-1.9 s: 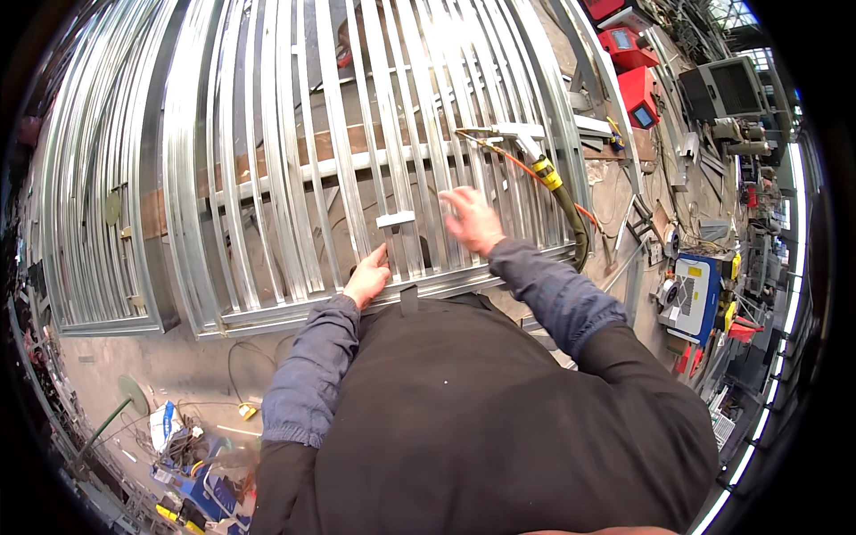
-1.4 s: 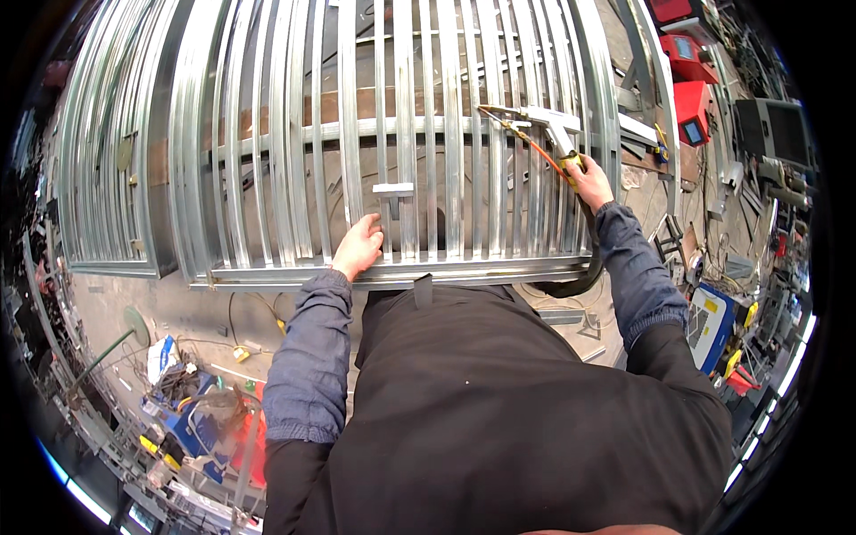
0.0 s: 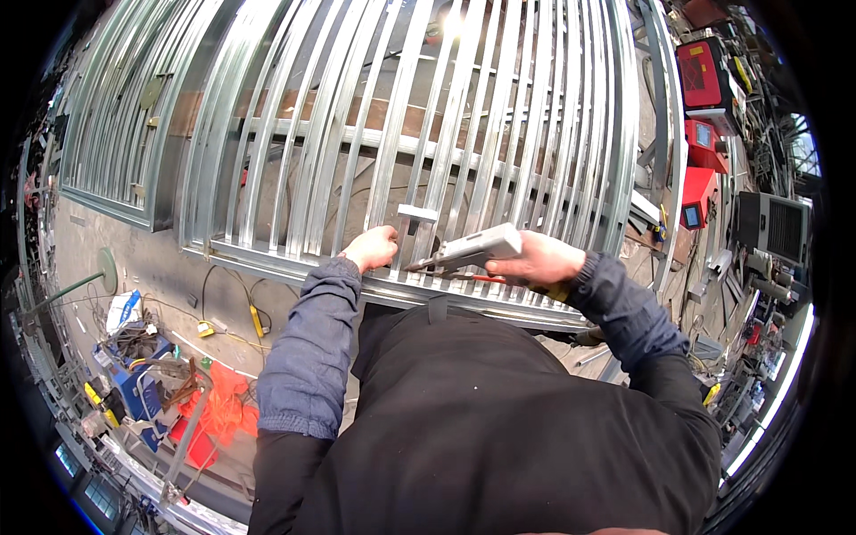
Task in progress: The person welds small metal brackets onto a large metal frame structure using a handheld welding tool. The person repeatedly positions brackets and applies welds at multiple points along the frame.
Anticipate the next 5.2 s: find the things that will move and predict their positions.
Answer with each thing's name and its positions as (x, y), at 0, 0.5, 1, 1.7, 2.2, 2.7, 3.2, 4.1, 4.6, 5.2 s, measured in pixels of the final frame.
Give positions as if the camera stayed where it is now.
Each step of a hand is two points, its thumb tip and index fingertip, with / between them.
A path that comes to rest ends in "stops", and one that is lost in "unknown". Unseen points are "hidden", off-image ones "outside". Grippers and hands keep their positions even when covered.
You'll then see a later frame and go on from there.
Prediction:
handheld welding gun: (487, 249) (459, 244) (458, 243) (457, 246) (458, 250) (521, 214) (564, 176) stops
small T-shaped metal spacer: (417, 214) (417, 214) (417, 214) (417, 214) (417, 214) (417, 214) (417, 214) (416, 213) (414, 206) (399, 220)
wide long metal bar: (395, 127) (395, 127) (395, 127) (395, 127) (395, 127) (395, 127) (395, 127) (378, 118) (368, 119) (377, 109)
left hand: (392, 246)/(395, 240) (394, 245)/(393, 241) (391, 245)/(390, 239) (393, 247)/(392, 241) (394, 245)/(392, 241) (340, 238)/(341, 222) (361, 258)/(351, 232) (383, 255)/(360, 229) stops
right hand: (490, 270)/(485, 255) (461, 261)/(458, 255) (458, 261)/(452, 257) (456, 262)/(451, 258) (455, 269)/(454, 266) (524, 223)/(512, 213) (574, 176)/(554, 184) (422, 224)/(424, 213) (426, 221)/(427, 207) (408, 234)/(409, 218)

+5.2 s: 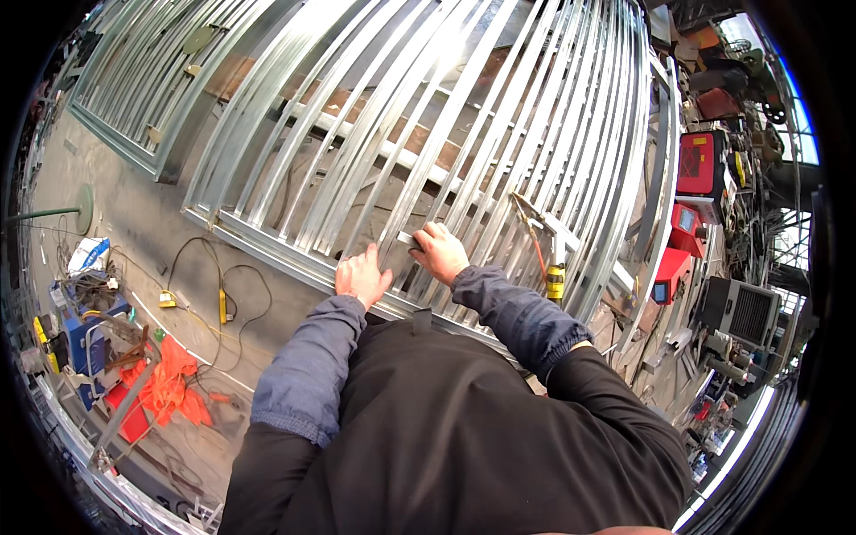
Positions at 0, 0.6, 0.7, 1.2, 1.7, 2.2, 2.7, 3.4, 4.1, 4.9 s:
wide long metal bar: (439, 136) (476, 90) (477, 88) (482, 87) (475, 91) (475, 91) (473, 100) (466, 110) (437, 163) (436, 159)
right hand: (414, 256)/(419, 242) (406, 260)/(409, 244) (405, 260)/(408, 244) (405, 260)/(406, 244) (405, 261)/(406, 244) (405, 260)/(406, 244) (405, 261)/(407, 245) (408, 261)/(410, 244) (496, 280)/(505, 263) (494, 237)/(501, 216)

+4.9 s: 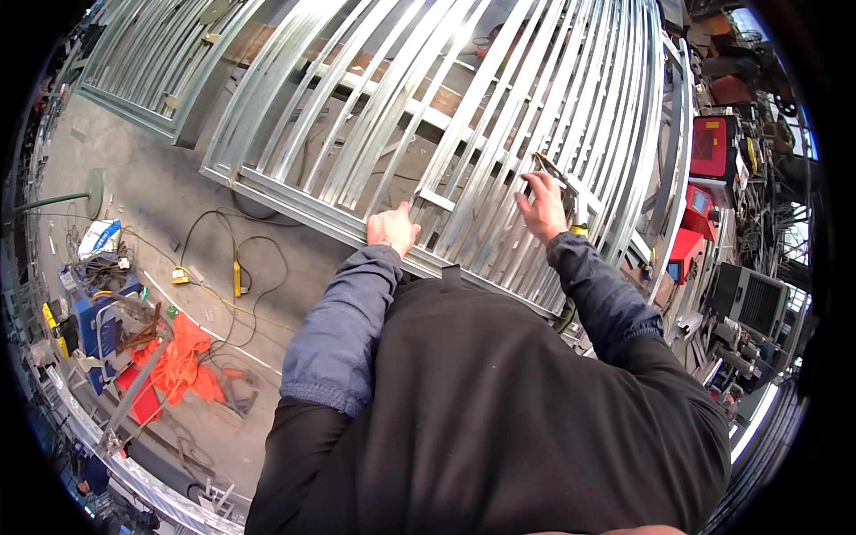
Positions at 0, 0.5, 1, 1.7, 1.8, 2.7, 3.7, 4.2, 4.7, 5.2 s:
handheld welding gun: (579, 195) (576, 196) (583, 208) (505, 216) (494, 215) (480, 218) (483, 223) (493, 210) (470, 214) (471, 214)
left hand: (417, 228)/(403, 209) (410, 228)/(394, 209) (382, 222)/(387, 200) (387, 223)/(393, 199) (387, 224)/(392, 199) (384, 228)/(393, 202) (365, 262)/(364, 238) (375, 277)/(373, 241) stops
right hand: (519, 195)/(525, 175) (567, 211)/(576, 212) (573, 227)/(572, 218) (499, 230)/(496, 232) (489, 232)/(487, 236) (474, 234)/(469, 235) (474, 243)/(474, 243) (486, 227)/(478, 221) (461, 231)/(457, 232) (460, 233)/(455, 232)

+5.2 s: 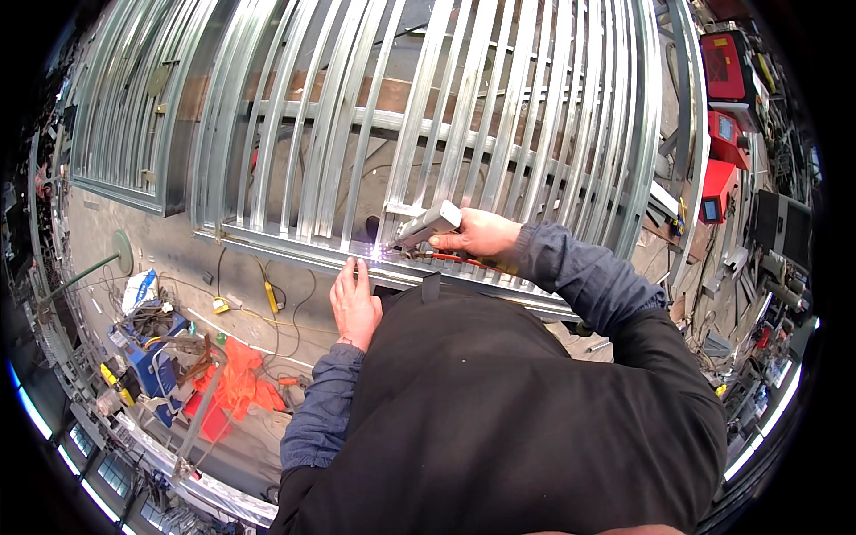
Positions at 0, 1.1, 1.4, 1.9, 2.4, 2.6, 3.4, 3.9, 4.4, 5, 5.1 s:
handheld welding gun: (435, 225) (459, 217) (541, 152) (558, 154) stops
small T-shaped metal spacer: (404, 210) (404, 210) (404, 210) (404, 210) (403, 207) (402, 204) (376, 186) (376, 189) stops
thin long metal bar: (368, 118) (368, 118) (368, 118) (368, 118) (368, 118) (354, 82) (359, 67) (382, 59) (393, 18) (377, 0) (377, 2)
left hand: (367, 296)/(360, 261) (366, 296)/(358, 258) (364, 294)/(357, 258) (346, 242)/(340, 212) (357, 240)/(357, 211) (360, 242)/(365, 220) (360, 241)/(352, 207) (377, 241)/(367, 213) (370, 241)/(364, 210) (349, 256)/(362, 235) (350, 255)/(364, 234)
right hand: (432, 243)/(434, 237) (457, 232)/(455, 228) (547, 153)/(532, 157) (554, 172)/(565, 168) (411, 221)/(413, 202) (416, 213)/(414, 201) (389, 197)/(390, 185) (392, 201)/(389, 189) stops

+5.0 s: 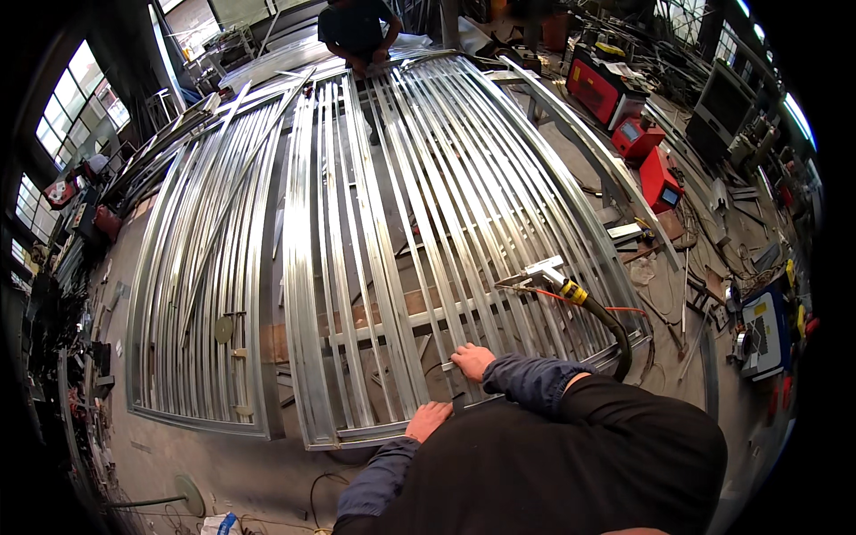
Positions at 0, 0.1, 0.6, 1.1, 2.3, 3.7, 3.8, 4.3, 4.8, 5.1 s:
handheld welding gun: (546, 270) (546, 270) (546, 270) (546, 270) (550, 266) (484, 347) stops
thin long metal bar: (399, 238) (400, 239) (404, 235) (410, 231) (428, 281) (432, 310) stops
left hand: (449, 422)/(452, 404) (450, 421)/(452, 402) (454, 420)/(453, 400) (456, 414)/(452, 394) (461, 411)/(451, 394) (444, 402)/(448, 392) (443, 401)/(448, 392) stops
right hand: (463, 367)/(456, 361) (463, 371)/(456, 362) (462, 370)/(457, 363) (459, 371)/(454, 363) (556, 275)/(553, 275) (493, 360)/(512, 359) (492, 362)/(511, 360) (492, 367)/(499, 369) stops

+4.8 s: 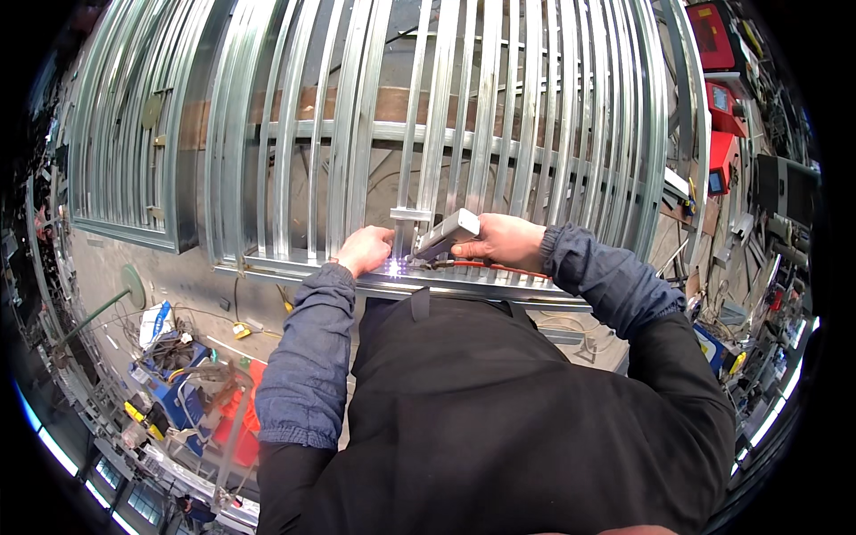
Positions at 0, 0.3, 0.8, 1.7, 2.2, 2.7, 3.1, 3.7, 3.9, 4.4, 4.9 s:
handheld welding gun: (452, 233) (452, 232) (453, 233) (556, 136) (559, 152) stops
small T-shaped metal spacer: (411, 215) (411, 215) (411, 215) (411, 215) (411, 215) (410, 214) (409, 213) (408, 211) (408, 211) (402, 207) (392, 205)
thin long metal bar: (409, 131) (409, 130) (409, 129) (417, 86) stops
wide long metal bar: (362, 130) (362, 130) (362, 130) (362, 130) (362, 130) (380, 62) (379, 29) (360, 78) (361, 88) (357, 94) (352, 98)
left hand: (389, 244)/(391, 236) (388, 243)/(392, 237) (385, 245)/(390, 236) (351, 263)/(346, 240) (365, 257)/(354, 235) (338, 269)/(338, 251) (357, 259)/(351, 232) (372, 258)/(357, 228) (376, 253)/(358, 226) stops
right hand: (453, 252)/(457, 248) (453, 252)/(463, 250) (453, 254)/(465, 251) (562, 138)/(551, 151) (475, 192)/(477, 173) (367, 169)/(384, 169) (393, 194)/(390, 181) (406, 222)/(415, 204) (414, 221)/(417, 209) (408, 220)/(413, 207) (400, 216)/(403, 204)

